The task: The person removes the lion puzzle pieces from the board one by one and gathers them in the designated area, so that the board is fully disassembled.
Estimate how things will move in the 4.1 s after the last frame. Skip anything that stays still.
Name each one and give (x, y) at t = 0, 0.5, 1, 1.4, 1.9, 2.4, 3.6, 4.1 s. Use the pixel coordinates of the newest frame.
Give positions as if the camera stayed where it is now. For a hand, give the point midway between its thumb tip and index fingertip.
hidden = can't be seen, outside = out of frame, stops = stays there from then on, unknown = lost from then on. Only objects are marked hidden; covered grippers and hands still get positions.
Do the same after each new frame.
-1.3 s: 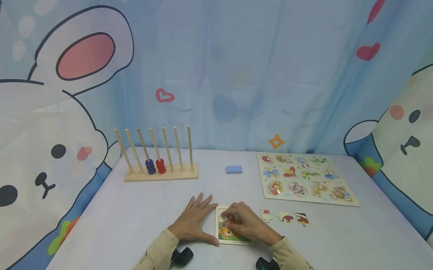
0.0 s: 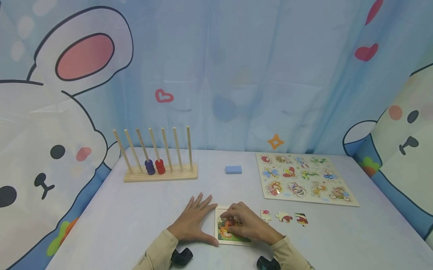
green and orange lion cub puzzle piece: (224, 223) (224, 222) (228, 220) (238, 219) (249, 220) (263, 225) (269, 230) (269, 230)
right hand: (234, 221) (236, 219) (241, 214) (249, 215) (261, 216) (273, 221) (279, 227) (279, 228)

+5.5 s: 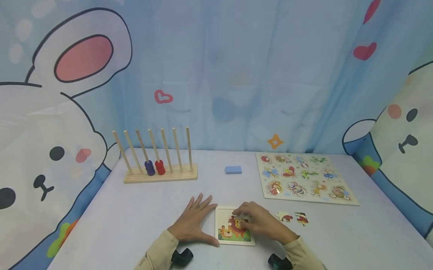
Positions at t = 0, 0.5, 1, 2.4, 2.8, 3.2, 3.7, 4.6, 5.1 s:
red-brown lion mane puzzle piece: (233, 224) (233, 224) (233, 224) (232, 222) (232, 222) (234, 221) (240, 220) (256, 217) (271, 218)
right hand: (247, 217) (246, 217) (247, 218) (244, 219) (244, 219) (245, 218) (251, 216) (266, 213) (280, 214)

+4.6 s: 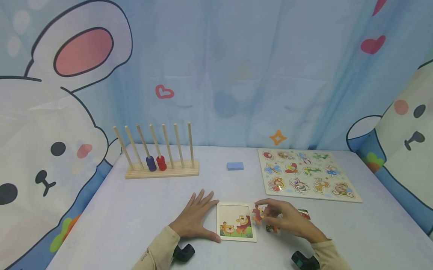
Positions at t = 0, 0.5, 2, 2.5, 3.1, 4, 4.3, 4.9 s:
red-brown lion mane puzzle piece: (258, 214) (273, 215) (292, 228) stops
right hand: (269, 209) (283, 211) (301, 224) (300, 223) (301, 223) (297, 219) (277, 209) (254, 215)

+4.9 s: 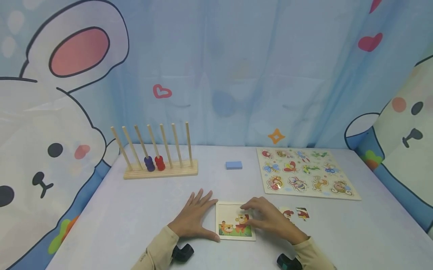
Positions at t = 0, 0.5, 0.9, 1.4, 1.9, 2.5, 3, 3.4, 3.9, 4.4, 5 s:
yellow lion face puzzle piece: (242, 219) (242, 219) (243, 219) (242, 219) (242, 219) (242, 219) (242, 218) (248, 213) (262, 212) (273, 214) (290, 219)
right hand: (253, 214) (251, 219) (251, 220) (253, 219) (254, 218) (254, 217) (255, 216) (261, 211) (272, 209) (283, 211) (300, 215)

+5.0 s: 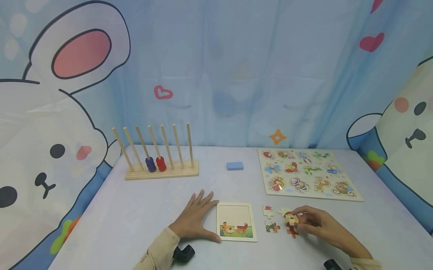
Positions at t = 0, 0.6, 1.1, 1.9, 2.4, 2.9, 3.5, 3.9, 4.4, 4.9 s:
yellow lion face puzzle piece: (292, 220) (306, 226) (308, 229) stops
right hand: (301, 216) (318, 222) (320, 225) (321, 225) (322, 225) (322, 224) (311, 211) (288, 205) (252, 214) (239, 221)

